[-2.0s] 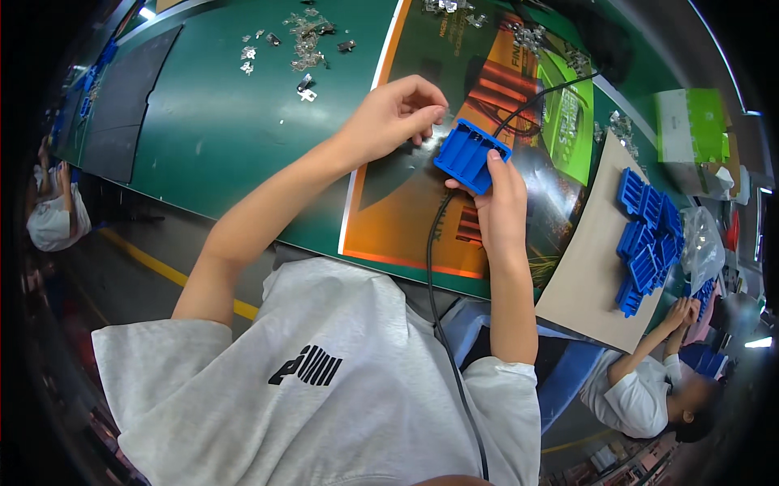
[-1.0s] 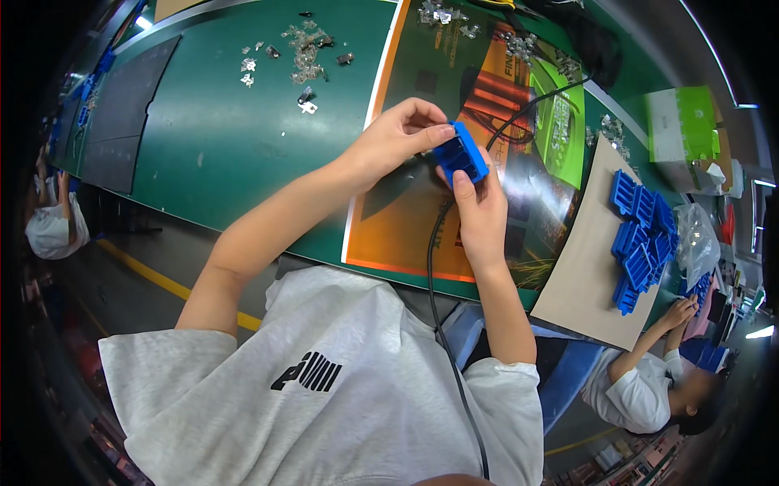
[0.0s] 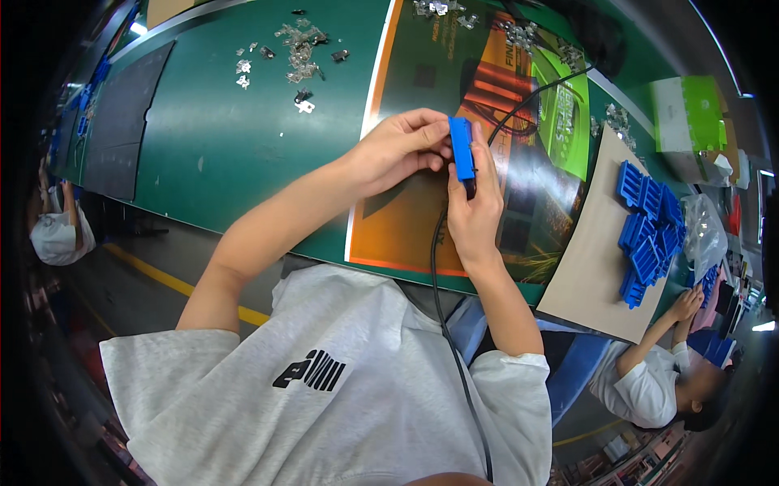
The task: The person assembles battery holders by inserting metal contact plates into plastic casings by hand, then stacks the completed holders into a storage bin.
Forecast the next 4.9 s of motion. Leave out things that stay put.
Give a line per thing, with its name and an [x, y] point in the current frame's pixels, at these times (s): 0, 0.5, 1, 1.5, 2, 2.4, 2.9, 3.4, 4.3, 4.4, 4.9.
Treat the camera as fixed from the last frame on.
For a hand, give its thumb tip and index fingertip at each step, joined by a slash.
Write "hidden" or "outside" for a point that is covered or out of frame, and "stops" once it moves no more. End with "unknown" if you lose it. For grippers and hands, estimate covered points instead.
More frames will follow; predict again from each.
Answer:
blue plastic battery holder: [461, 148] [457, 148] [458, 149] [538, 150] [628, 259] [643, 268] stops
bunch of blue plastic casings: hidden hidden hidden hidden hidden hidden [499, 441] [502, 439] [500, 440] [518, 436] [563, 197]
left hand: [442, 123]/[455, 129] [443, 123]/[450, 128] [447, 127]/[446, 123] [426, 108]/[434, 114] [428, 110]/[435, 116] [426, 113]/[435, 121] [411, 92]/[421, 99] [411, 94]/[419, 103] [420, 108]/[431, 113] [409, 103]/[420, 106] [417, 103]/[427, 108]
right hand: [457, 172]/[475, 137] [451, 173]/[470, 137] [450, 172]/[466, 140] [578, 172]/[549, 143] [643, 283]/[635, 252] [625, 314]/[618, 294] [487, 412]/[493, 430] [494, 427]/[504, 440] [509, 438]/[512, 449] [534, 442]/[532, 442] [580, 183]/[582, 175]

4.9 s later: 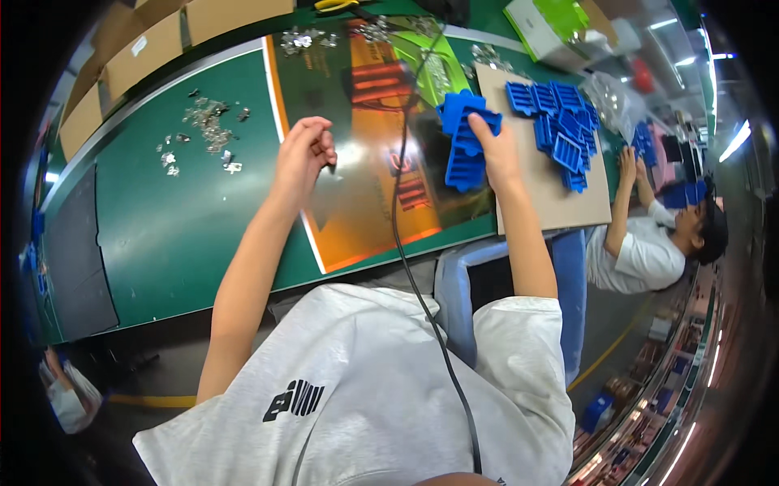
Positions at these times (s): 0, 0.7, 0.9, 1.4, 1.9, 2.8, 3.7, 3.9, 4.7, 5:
blue plastic casing: [514, 383] [510, 384] [509, 384] [577, 236] [545, 223] [481, 200] stops
black printed cardboard sheet: [493, 282] [493, 282] [493, 282] [493, 282] [493, 282] [509, 308] [687, 292] [643, 145] hidden hidden
left hand: [318, 124]/[327, 125] [297, 124]/[309, 124] [306, 117]/[315, 124] [318, 131]/[326, 131] [325, 131]/[333, 132] [315, 134]/[323, 132] [335, 147]/[344, 146] [356, 143]/[395, 120] unknown
right hand: [474, 118]/[474, 113] [548, 339]/[567, 349] [500, 382]/[519, 393] [555, 245]/[580, 242] [504, 190]/[535, 177] [472, 293]/[500, 287] [708, 350]/[712, 318] [705, 213]/[696, 168] [535, 212]/[541, 170] [512, 224]/[502, 205]

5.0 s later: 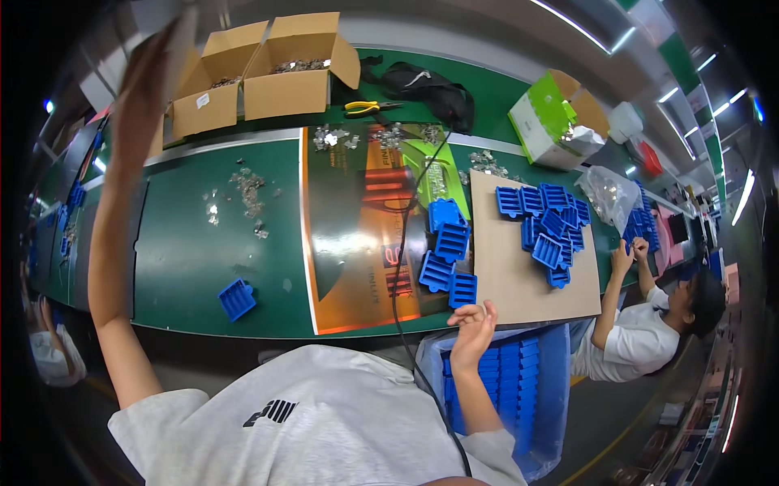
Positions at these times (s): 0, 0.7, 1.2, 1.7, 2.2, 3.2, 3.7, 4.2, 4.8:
black printed cardboard sheet: [170, 61] [464, 75] [467, 108] stops
stack of blue plastic casings: hidden hidden hidden [524, 350] [524, 350] [531, 348] [536, 342] stops
left hand: [165, 65]/[175, 33] [458, 92]/[464, 85] [442, 118]/[448, 106] [264, 276]/[275, 271] [279, 317]/[287, 312] [288, 323]/[299, 320] [290, 318]/[301, 317] stops
right hand: [488, 316]/[481, 298] [447, 314]/[434, 330] [488, 359]/[474, 365] [500, 373]/[515, 371] [517, 340]/[530, 348] [521, 337]/[541, 342] [520, 332]/[540, 338] [519, 329]/[539, 338] [513, 336]/[532, 330]

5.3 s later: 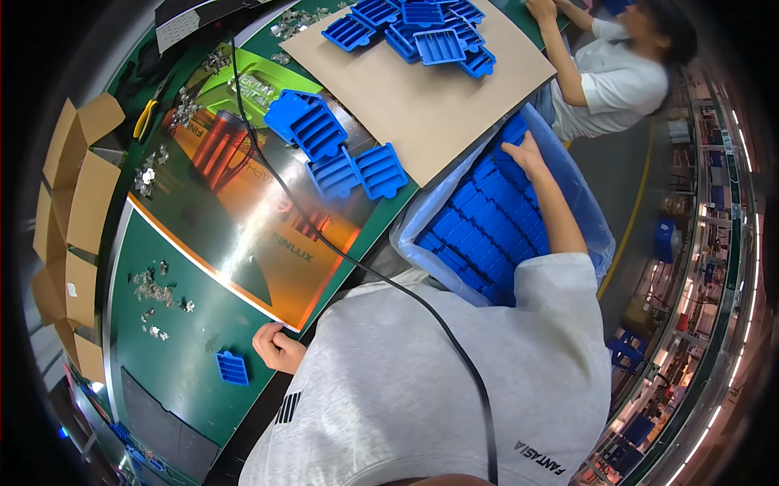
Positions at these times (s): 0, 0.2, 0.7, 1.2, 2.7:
stack of blue plastic casings: [514, 134] [527, 158] [462, 131] [389, 109] [353, 147]
left hand: [274, 332]/[280, 325] [276, 331]/[281, 324] [281, 330]/[287, 326] [286, 335]/[289, 331] [596, 367]/[608, 348]
right hand: [503, 144]/[518, 126] [522, 153]/[535, 139] [475, 120]/[477, 83] [353, 97]/[372, 67] [364, 112]/[355, 109]

